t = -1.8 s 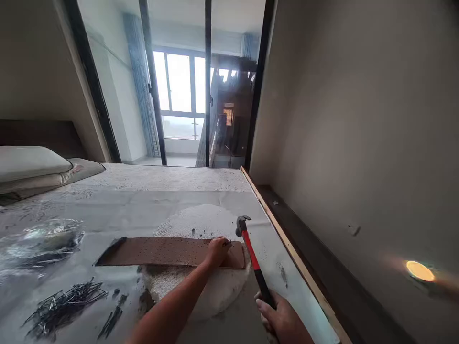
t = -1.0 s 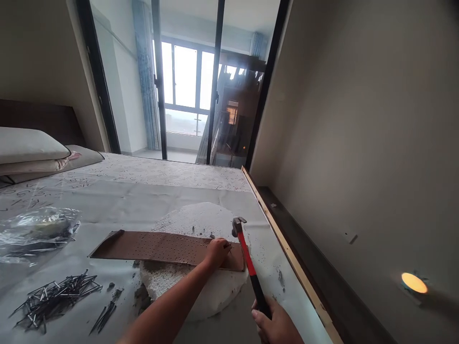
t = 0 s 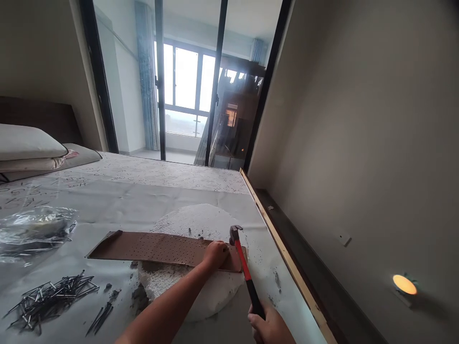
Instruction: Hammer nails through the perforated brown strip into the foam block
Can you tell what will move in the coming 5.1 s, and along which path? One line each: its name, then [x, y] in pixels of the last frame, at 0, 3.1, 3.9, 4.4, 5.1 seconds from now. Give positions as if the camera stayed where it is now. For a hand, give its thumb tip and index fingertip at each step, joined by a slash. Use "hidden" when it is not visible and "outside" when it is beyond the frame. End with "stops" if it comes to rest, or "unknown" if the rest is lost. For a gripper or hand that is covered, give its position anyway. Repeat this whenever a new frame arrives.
red and black claw hammer: [250, 283] [263, 272] [265, 277] [257, 280] [253, 287]
left hand: [226, 249]/[228, 254] [232, 239]/[234, 240] [232, 246]/[234, 249] [233, 248]/[233, 253] [232, 251]/[233, 256]
right hand: [246, 310]/[249, 314] [259, 299]/[259, 299] [261, 304]/[260, 306] [253, 305]/[253, 310] [251, 314]/[256, 320]

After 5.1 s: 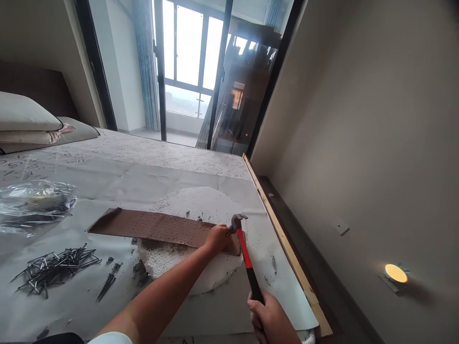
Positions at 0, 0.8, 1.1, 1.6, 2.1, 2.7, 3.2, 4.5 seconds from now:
red and black claw hammer: [251, 272] [259, 277] [257, 279] [256, 279] [270, 273] [270, 261] [262, 261] [267, 270]
steel nail: hidden hidden hidden [110, 285] [198, 240] [239, 228] [236, 230] [234, 234]
left hand: [230, 236]/[231, 241] [194, 261]/[202, 260] [92, 291]/[99, 289] [99, 294]/[106, 284] [198, 247]/[203, 238] [241, 226]/[241, 230] [238, 228]/[237, 232] [235, 232]/[234, 240]
right hand: [247, 298]/[251, 303] [253, 308]/[253, 304] [249, 304]/[249, 303] [246, 304]/[246, 301] [265, 297]/[264, 293] [266, 285]/[265, 285] [259, 287]/[259, 289] [258, 300]/[258, 300]

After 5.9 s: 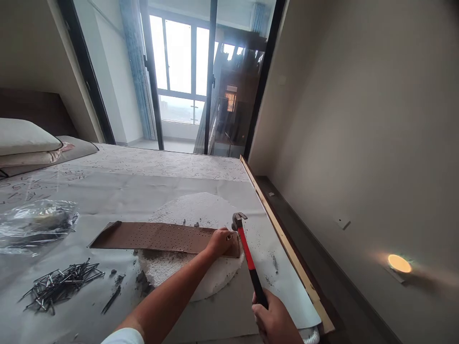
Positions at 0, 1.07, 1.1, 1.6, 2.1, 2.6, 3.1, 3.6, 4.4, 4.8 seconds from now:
red and black claw hammer: [254, 273] [254, 284] [253, 283] [252, 284] [265, 278] [264, 270] [267, 264] [261, 264] [259, 264] [251, 268]
steel nail: hidden hidden hidden [111, 300] [169, 266] [224, 234] [236, 232] [235, 232] [234, 233] [231, 235]
right hand: [252, 307]/[254, 307] [248, 310]/[249, 309] [248, 310]/[248, 309] [245, 308]/[248, 309] [258, 301]/[258, 298] [259, 293]/[258, 291] [262, 288]/[260, 287] [257, 287]/[255, 287] [256, 288]/[255, 289] [249, 294]/[249, 295]

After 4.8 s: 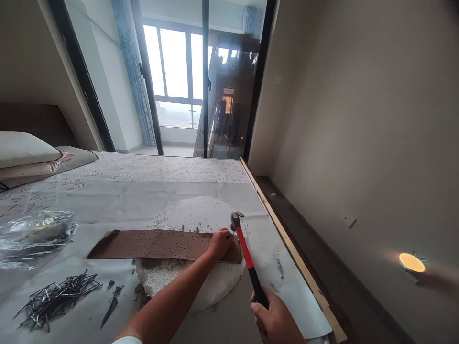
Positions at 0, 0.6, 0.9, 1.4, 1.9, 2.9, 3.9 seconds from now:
left hand: [232, 235]/[234, 241] [232, 236]/[233, 242] [232, 237]/[232, 243] [231, 238]/[232, 244] [231, 238]/[233, 243] [231, 238]/[234, 243] [219, 224]/[221, 223]

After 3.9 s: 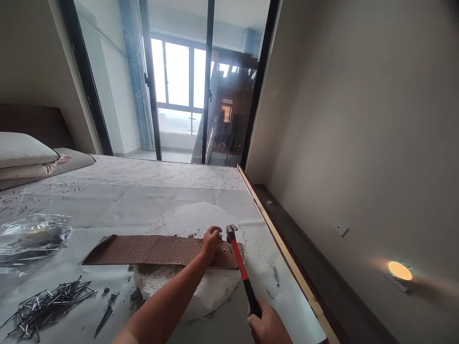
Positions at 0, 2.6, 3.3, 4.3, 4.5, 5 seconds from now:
red and black claw hammer: [247, 283] [268, 277] [266, 272] [258, 271] [258, 271] [264, 272]
steel nail: hidden hidden [246, 235] [241, 238] [240, 238] [237, 240]
right hand: [249, 315]/[249, 314] [263, 301]/[266, 301] [263, 299]/[264, 297] [257, 300]/[256, 298] stops

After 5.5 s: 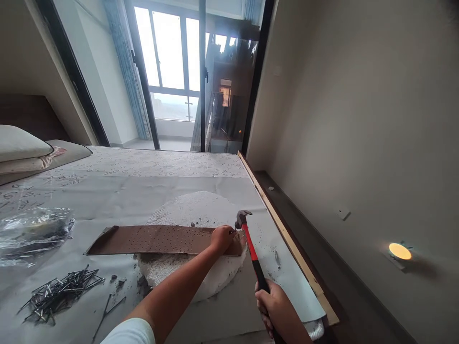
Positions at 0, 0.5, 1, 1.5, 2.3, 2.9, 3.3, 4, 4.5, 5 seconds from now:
red and black claw hammer: [257, 265] [261, 271] [263, 263] [259, 269] [257, 266] [262, 266] [253, 273] [262, 273] [257, 273] [265, 267]
steel nail: [235, 232] [235, 235] [236, 232] [235, 237] [236, 231] [231, 241] stops
steel nail: hidden hidden hidden hidden hidden hidden hidden hidden [98, 316] [100, 288]
left hand: [236, 232]/[236, 235] [235, 233]/[237, 235] [236, 233]/[236, 236] [235, 233]/[235, 238] [234, 234]/[234, 238] [230, 232]/[234, 227] [219, 225]/[224, 219] [153, 330]/[162, 338] [96, 321]/[93, 324] [108, 286]/[102, 292]

